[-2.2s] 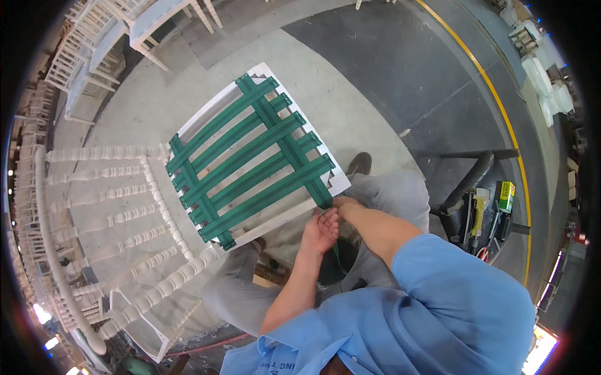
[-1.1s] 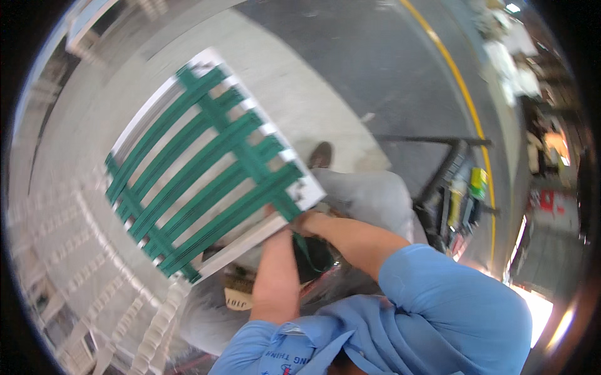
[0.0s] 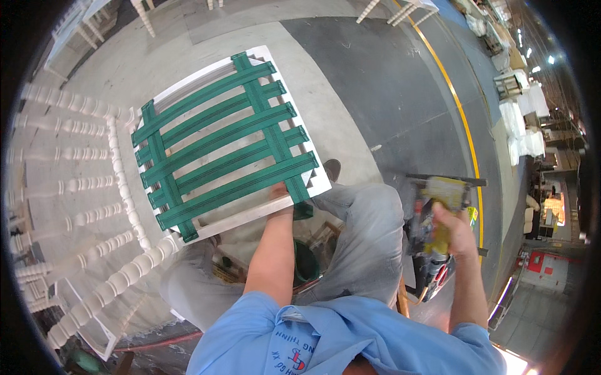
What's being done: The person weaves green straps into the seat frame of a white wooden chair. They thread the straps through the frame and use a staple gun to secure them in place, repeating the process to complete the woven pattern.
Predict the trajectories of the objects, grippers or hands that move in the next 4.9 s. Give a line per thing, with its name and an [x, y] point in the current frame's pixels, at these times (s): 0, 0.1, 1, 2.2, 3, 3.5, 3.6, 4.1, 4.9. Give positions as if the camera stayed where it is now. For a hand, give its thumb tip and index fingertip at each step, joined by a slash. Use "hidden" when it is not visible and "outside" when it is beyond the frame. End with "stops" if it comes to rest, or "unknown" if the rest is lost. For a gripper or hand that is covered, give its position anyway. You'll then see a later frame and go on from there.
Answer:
yellow pneumatic staple gun: [439, 214] [400, 213] [329, 209] [338, 207] [318, 209] [451, 223] [452, 236] stops
red-handled scissors: [439, 276] [439, 276] [439, 276] [439, 276] [439, 276] [439, 276] [439, 276] [439, 276] [443, 245]
long green webbing strap: [302, 208] [306, 207] [305, 207] [276, 217] [274, 217] [275, 225] [277, 225] [268, 227] [286, 228]
left hand: [281, 170]/[289, 169] [286, 167]/[294, 166] [288, 169]/[295, 169] [288, 168]/[298, 174] [289, 164]/[295, 172] [289, 189]/[288, 185] [292, 194]/[291, 185] [285, 201]/[278, 188] [288, 187]/[294, 192]
right hand: [433, 207]/[431, 196] [390, 210]/[388, 197] [311, 208]/[318, 205] [319, 200]/[323, 199] [300, 208]/[308, 200] [451, 208]/[444, 204] [456, 219]/[450, 217] [444, 250]/[442, 251] [434, 253]/[446, 233]

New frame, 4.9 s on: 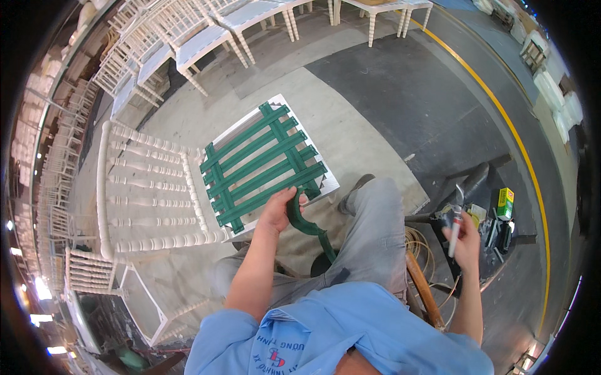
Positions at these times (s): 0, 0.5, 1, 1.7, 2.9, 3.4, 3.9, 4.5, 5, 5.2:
red-handled scissors: [456, 223] [334, 191] [358, 172] [487, 260] hidden hidden hidden hidden hidden hidden
long green webbing strap: [298, 217] [289, 216] [281, 233] [291, 237] [307, 233] [303, 228] [302, 217] [286, 196] [284, 196] [289, 192]
left hand: [294, 186]/[301, 191] [291, 184]/[298, 189] [273, 209]/[279, 211] [272, 220]/[280, 219] [295, 223]/[299, 218] [302, 242]/[302, 233] [279, 193]/[284, 191] [275, 199]/[277, 194] [252, 172]/[254, 169] [255, 167]/[256, 165]
right hand: [445, 231]/[457, 210] [343, 201]/[334, 183] [358, 181]/[359, 159] [479, 267]/[487, 263] [314, 175]/[324, 169] [286, 207]/[293, 210] [281, 173]/[280, 171] [270, 170]/[273, 167] [254, 151]/[257, 150] [257, 154]/[260, 152]

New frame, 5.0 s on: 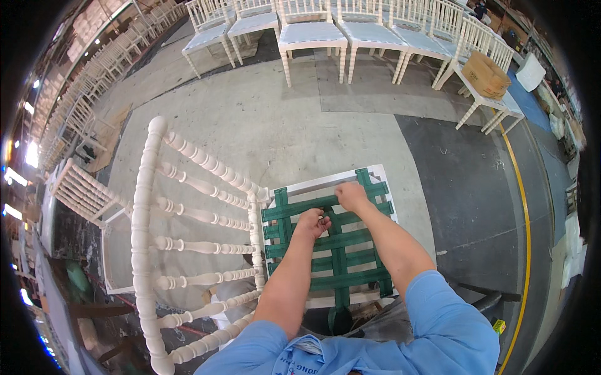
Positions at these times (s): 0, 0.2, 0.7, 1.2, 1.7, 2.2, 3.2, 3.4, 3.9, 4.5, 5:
yellow pneumatic staple gun: hidden hidden hidden hidden hidden hidden [468, 346] [477, 337] [412, 219] [343, 188] [338, 189]
left hand: [321, 209]/[324, 207] [326, 206]/[327, 204] [320, 191]/[318, 188] [325, 187]/[326, 191] [324, 187]/[322, 181] [335, 196]/[328, 178] [332, 197]/[324, 179] [334, 195]/[327, 178] [333, 196]/[325, 178] [334, 197]/[327, 179] [327, 198]/[324, 184]
right hand: [335, 192]/[337, 190] [334, 193]/[336, 191] [328, 187]/[328, 184] [333, 190]/[333, 186] [331, 180]/[332, 179] [335, 174]/[337, 170] [462, 348]/[465, 346] [470, 341]/[480, 332] [408, 201]/[409, 202] [329, 173]/[335, 178] [323, 175]/[331, 181]

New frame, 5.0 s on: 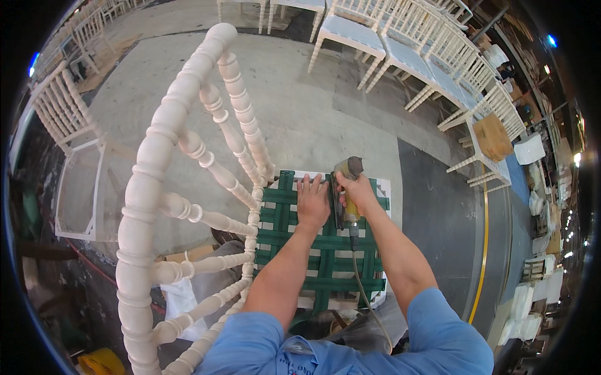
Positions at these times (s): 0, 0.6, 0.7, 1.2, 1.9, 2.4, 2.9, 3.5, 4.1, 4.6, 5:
yellow pneumatic staple gun: [348, 190] [345, 190] [347, 191] [366, 204] [428, 356] [418, 364] stops
long green webbing strap: [326, 258] [327, 258] [327, 257] [320, 256] [307, 268] [313, 272] [314, 275] [307, 288] [315, 280] [317, 274] [310, 269]
left hand: [326, 195]/[327, 180] [325, 195]/[327, 184] [325, 195]/[327, 185] [312, 201]/[315, 192] [306, 264]/[301, 265] [307, 260]/[309, 262] [322, 279]/[318, 276] [308, 313]/[302, 309] [325, 283]/[309, 272] [324, 282]/[306, 269] [326, 289]/[313, 282]
right hand: [336, 171]/[340, 180] [333, 173]/[337, 180] [335, 173]/[339, 181] [353, 183]/[354, 189] [438, 345]/[431, 344] [443, 347]/[443, 350] [400, 307]/[399, 301] [300, 287]/[305, 284] [306, 284]/[314, 284] [324, 267]/[316, 270] [325, 252]/[319, 253]

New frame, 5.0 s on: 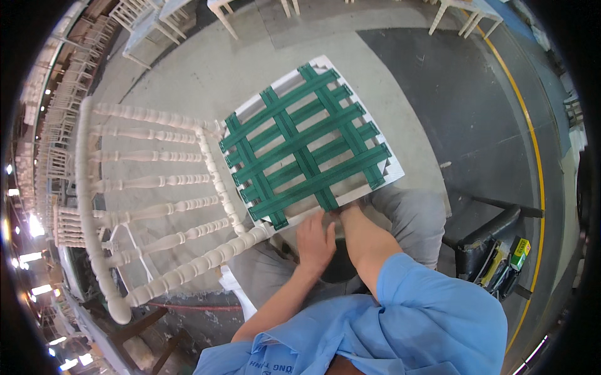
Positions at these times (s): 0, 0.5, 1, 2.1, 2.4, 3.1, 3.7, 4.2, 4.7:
yellow pneumatic staple gun: [494, 263] [494, 263] [494, 263] [493, 263] [495, 261] [351, 219] [343, 216] [344, 222] [388, 234]
long green webbing strap: [328, 202] [330, 225] [332, 229] [318, 202] [325, 199] [346, 203] [346, 196] [344, 196] [346, 218]
left hand: [335, 217]/[320, 215] [322, 209]/[328, 213] [315, 191]/[325, 191] [316, 192]/[327, 185] [311, 192]/[317, 184] [333, 190]/[334, 186] [333, 187]/[338, 182] [327, 188]/[336, 184] [346, 229]/[352, 224]
right hand: [334, 177]/[325, 182] [334, 178]/[325, 182] [334, 173]/[326, 177] [495, 264]/[498, 267] [492, 256]/[496, 250] [338, 213]/[349, 211] [332, 213]/[344, 210] [331, 217]/[341, 215] [377, 212]/[381, 211]

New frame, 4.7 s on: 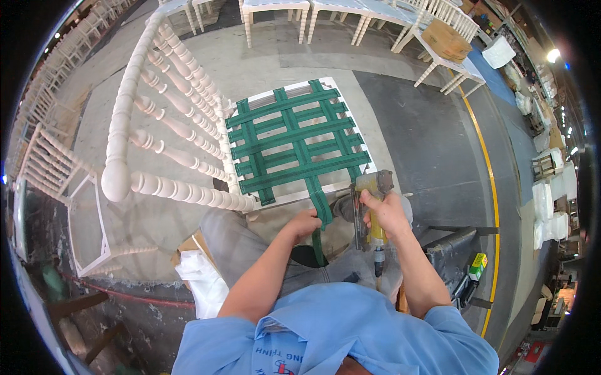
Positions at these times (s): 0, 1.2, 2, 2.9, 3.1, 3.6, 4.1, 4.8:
yellow pneumatic staple gun: [373, 206] [326, 197] [459, 228] [454, 268] stops
red-handled scissors: [438, 311] [438, 311] [438, 311] [447, 314] [438, 311] [420, 228] [342, 191] [462, 273]
long green webbing strap: [323, 212] [293, 211] [291, 214] [296, 219] [291, 218] [292, 207] [293, 210] [295, 216]
left hand: [322, 221]/[327, 219] [300, 169]/[310, 172] [307, 189]/[308, 187] [306, 194]/[300, 186] [298, 194]/[301, 193] [295, 178]/[301, 179] [299, 184]/[304, 182] [305, 204]/[306, 193]
right hand: [362, 191]/[363, 196] [316, 194]/[325, 195] [455, 211]/[453, 213] [435, 315]/[451, 307] [430, 313]/[435, 306] [408, 232]/[417, 211] [340, 200]/[332, 185] [453, 268]/[462, 267]

